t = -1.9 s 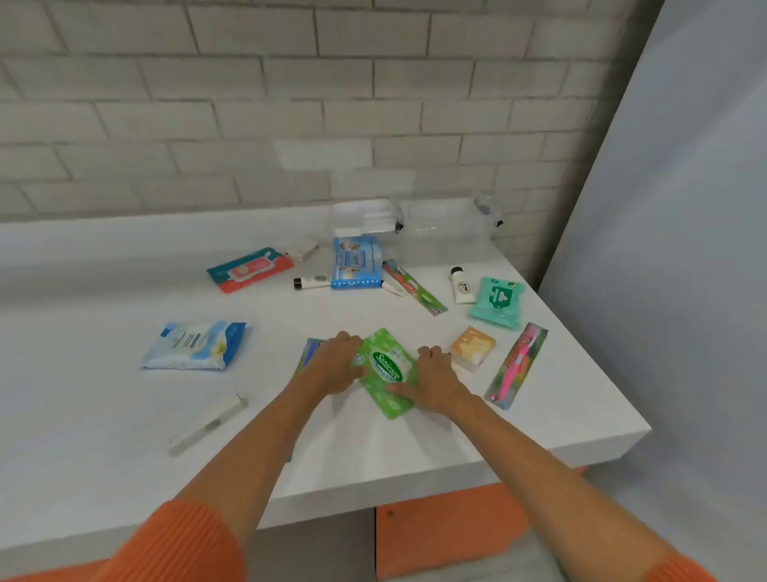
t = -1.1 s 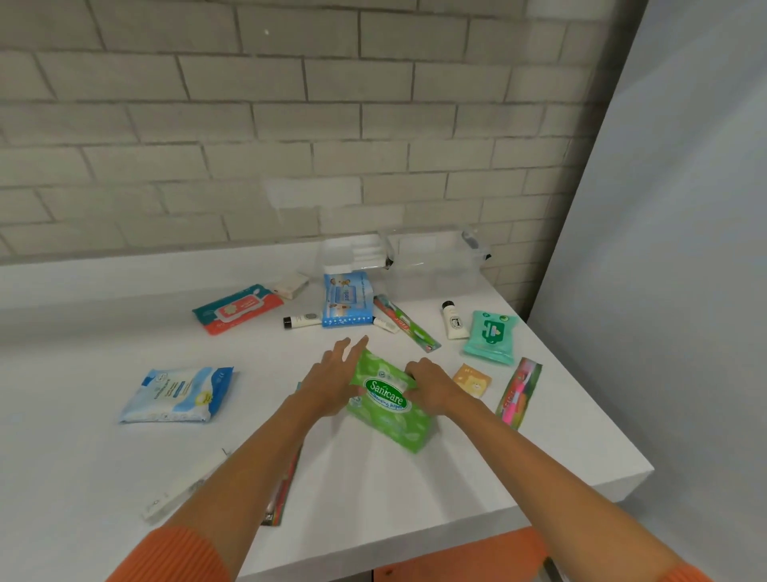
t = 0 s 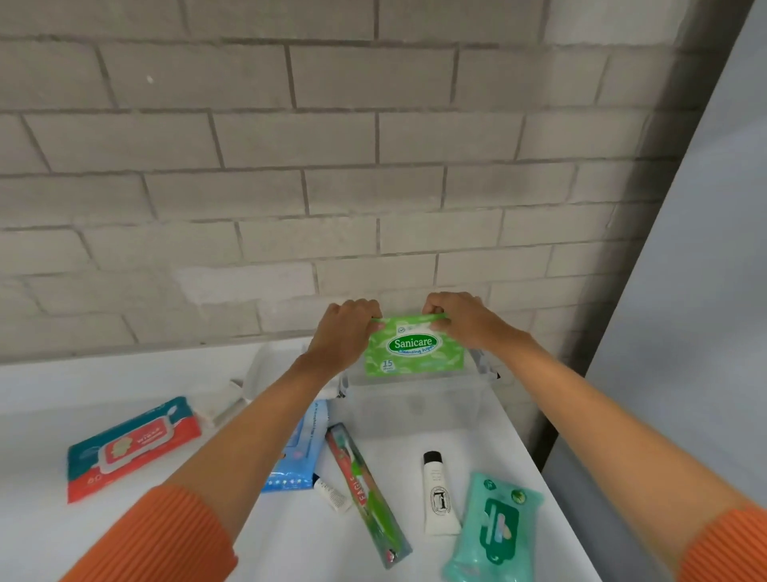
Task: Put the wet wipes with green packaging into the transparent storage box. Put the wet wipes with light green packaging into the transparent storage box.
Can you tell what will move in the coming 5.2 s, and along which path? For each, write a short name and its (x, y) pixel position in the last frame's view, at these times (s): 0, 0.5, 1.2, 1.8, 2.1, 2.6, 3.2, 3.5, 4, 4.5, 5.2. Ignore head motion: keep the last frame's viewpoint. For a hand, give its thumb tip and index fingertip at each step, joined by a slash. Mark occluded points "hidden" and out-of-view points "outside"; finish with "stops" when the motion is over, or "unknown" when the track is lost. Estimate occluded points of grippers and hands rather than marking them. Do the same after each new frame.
green Sanicare wet wipes pack: (413, 347) (409, 382) (414, 410) stops
light green wet wipes pack: (497, 532) (497, 532) (497, 532) (497, 532) (495, 537) (499, 505) (442, 383) (414, 340) (410, 373) (405, 384) (413, 395)
left hand: (380, 316)/(376, 318) (382, 364)/(377, 359) (418, 342)/(414, 331) (481, 496)/(463, 467) (489, 538)/(476, 495) (479, 496)/(465, 462) (423, 348)/(430, 332) (392, 311)/(388, 302) (391, 365)/(382, 353) (385, 349)/(380, 342) (244, 404)/(242, 394)
right hand: (435, 323)/(426, 316) (425, 361)/(415, 355) (445, 339)/(431, 342) (528, 484)/(538, 477) (513, 513)/(529, 531) (500, 475)/(528, 487) (439, 365)/(453, 354) (416, 330)/(417, 313) (409, 369)/(405, 361) (412, 370)/(406, 365) (271, 412)/(264, 413)

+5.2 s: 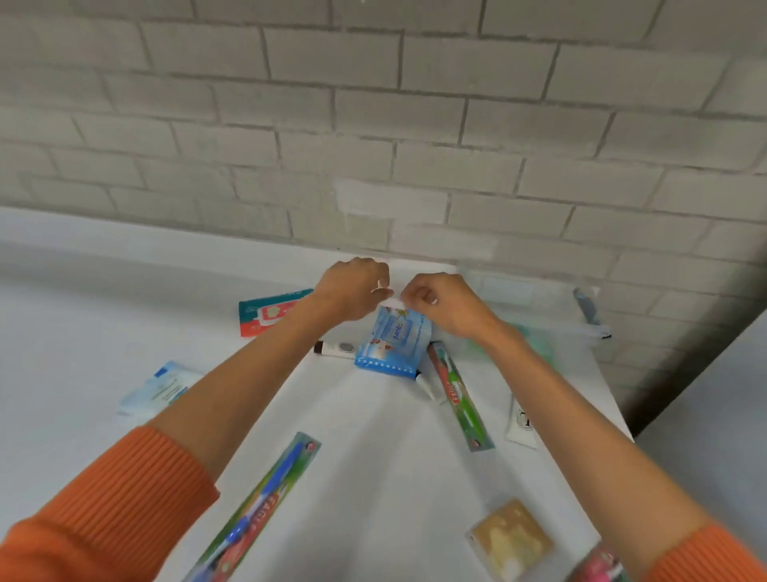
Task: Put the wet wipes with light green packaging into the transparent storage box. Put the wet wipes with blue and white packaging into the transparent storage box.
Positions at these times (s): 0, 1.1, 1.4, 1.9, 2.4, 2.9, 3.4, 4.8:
blue and white wet wipes pack: (162, 389) (163, 403) (163, 403) (197, 386) (375, 315) (518, 270) (520, 303) (507, 308)
left hand: (391, 286)/(386, 281) (149, 412)/(186, 362) (153, 411)/(187, 369) (192, 382)/(201, 360) (367, 302)/(361, 291) (497, 251)/(483, 241) (501, 290)/(490, 276) (268, 262)/(262, 250)
right hand: (409, 298)/(402, 299) (174, 416)/(213, 378) (174, 421)/(211, 384) (222, 391)/(247, 371) (395, 313)/(407, 302) (533, 263)/(539, 257) (530, 299)/(534, 291) (311, 286)/(314, 281)

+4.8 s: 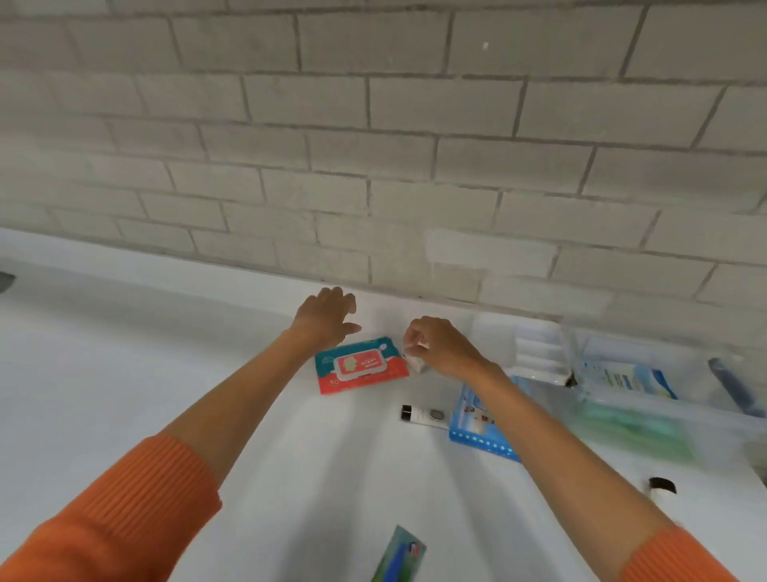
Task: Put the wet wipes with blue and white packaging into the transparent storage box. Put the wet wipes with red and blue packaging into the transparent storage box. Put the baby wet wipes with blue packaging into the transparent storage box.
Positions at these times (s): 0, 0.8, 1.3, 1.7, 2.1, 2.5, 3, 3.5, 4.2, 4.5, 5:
red and blue wet wipes pack: (361, 365) (359, 367) (350, 356) (376, 312) (541, 290) (666, 329) (645, 377) (628, 379) (632, 384) stops
blue baby wipes pack: (482, 425) (482, 425) (482, 425) (482, 425) (482, 425) (482, 425) (482, 425) (482, 425) (482, 425) (492, 410) (484, 411)
left hand: (360, 322)/(352, 306) (343, 383)/(334, 342) (334, 342)/(328, 334) (351, 286)/(346, 285) (511, 262)/(503, 257) (645, 301)/(628, 297) (615, 340)/(611, 327) (584, 326)/(578, 313) (483, 375)/(470, 358) (474, 404)/(456, 391) (473, 418)/(462, 399)
right hand: (405, 349)/(407, 342) (369, 383)/(359, 332) (361, 346)/(365, 323) (396, 293)/(394, 283) (579, 264)/(567, 260) (706, 307)/(689, 305) (648, 366)/(646, 353) (636, 361)/(649, 341) (538, 404)/(541, 408) (515, 422)/(532, 421) (510, 429)/(525, 429)

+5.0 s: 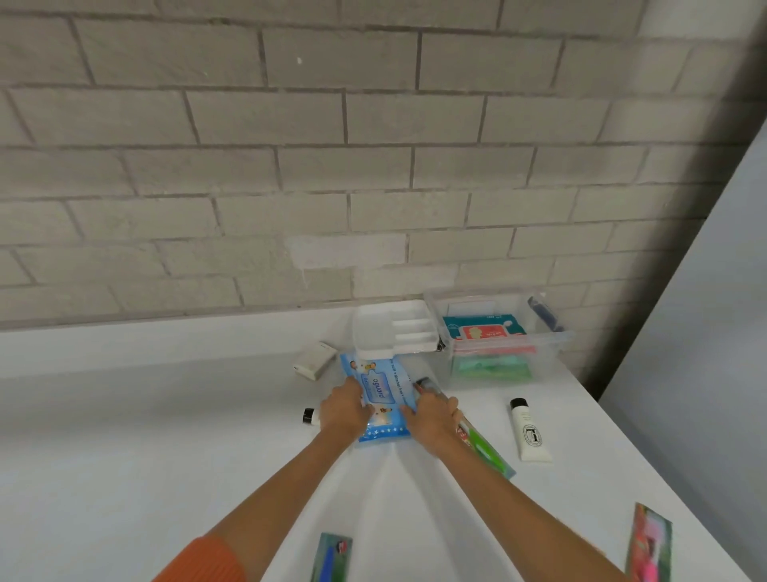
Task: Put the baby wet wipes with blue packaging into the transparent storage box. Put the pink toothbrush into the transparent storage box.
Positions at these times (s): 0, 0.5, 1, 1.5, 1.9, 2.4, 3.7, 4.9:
blue baby wipes pack: (380, 395) (409, 427) (472, 404) (512, 321) (510, 287) (490, 325) (505, 322) (505, 322)
pink toothbrush in packaging: (650, 546) (650, 546) (650, 546) (650, 546) (650, 546) (650, 546) (650, 546) (650, 520)
left hand: (370, 404)/(358, 390) (411, 431)/(399, 424) (449, 370)/(437, 348) (475, 285)/(469, 286) (470, 256)/(468, 253) (456, 296)/(451, 298) (610, 450)/(580, 435) (709, 559)/(649, 491)
right hand: (404, 402)/(416, 398) (439, 414)/(452, 402) (519, 378)/(528, 371) (552, 294)/(564, 287) (536, 258)/(546, 258) (509, 296)/(509, 296) (631, 421)/(632, 428) (675, 473)/(687, 437)

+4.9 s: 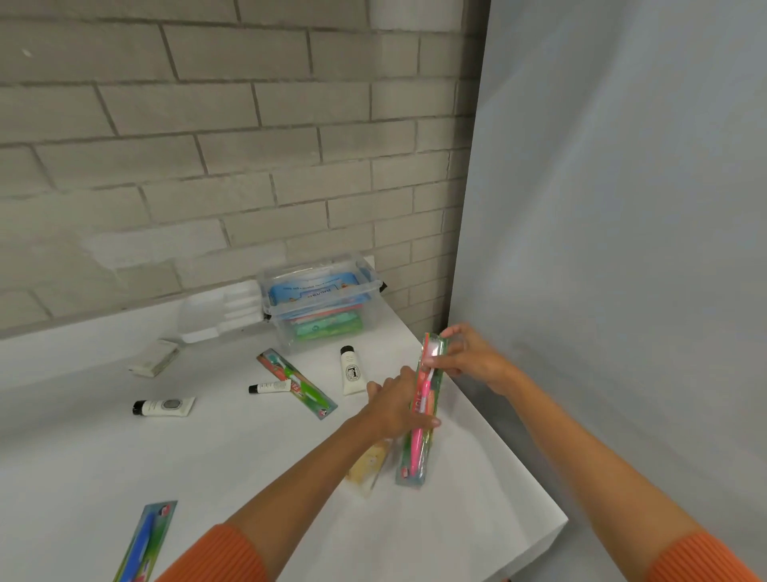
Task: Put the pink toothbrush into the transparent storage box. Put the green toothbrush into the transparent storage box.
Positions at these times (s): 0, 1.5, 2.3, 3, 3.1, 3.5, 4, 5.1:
pink toothbrush in packaging: (422, 408) (341, 265) (354, 274) (355, 282) stops
green toothbrush in packaging: (296, 383) (296, 383) (296, 383) (296, 383) (296, 383) (296, 383) (296, 379) (310, 314)
left hand: (446, 420)/(420, 387) (348, 248)/(339, 273) (357, 264)/(347, 281) (329, 261)/(323, 263) (314, 261)/(308, 263) (279, 321)/(271, 329) (275, 361)/(269, 366) (316, 300)/(311, 297)
right hand: (425, 366)/(441, 340) (337, 256)/(336, 233) (347, 258)/(348, 236) (352, 242)/(357, 218) (346, 247)/(345, 228) (305, 348)/(309, 338) (302, 384)/(313, 378) (297, 259)/(298, 240)

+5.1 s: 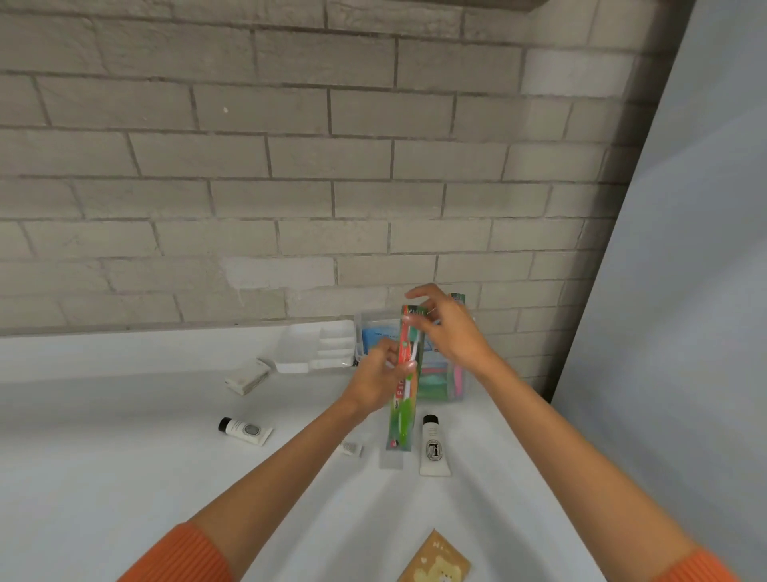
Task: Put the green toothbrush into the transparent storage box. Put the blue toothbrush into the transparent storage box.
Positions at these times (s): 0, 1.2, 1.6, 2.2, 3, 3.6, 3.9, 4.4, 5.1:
green toothbrush in packaging: (405, 378) (428, 340) stops
blue toothbrush in packaging: hidden hidden hidden outside outside outside outside (330, 432) (400, 288)
left hand: (413, 362)/(409, 358) (434, 334)/(426, 327) (430, 333)/(418, 327) (309, 360)/(292, 344) outside outside outside/(147, 580) (297, 435)/(262, 373) (401, 310)/(392, 307)
right hand: (403, 316)/(408, 295) (421, 299)/(421, 292) (422, 306)/(419, 288) (303, 325)/(305, 309) outside outside outside (312, 433)/(320, 407) (400, 260)/(409, 243)

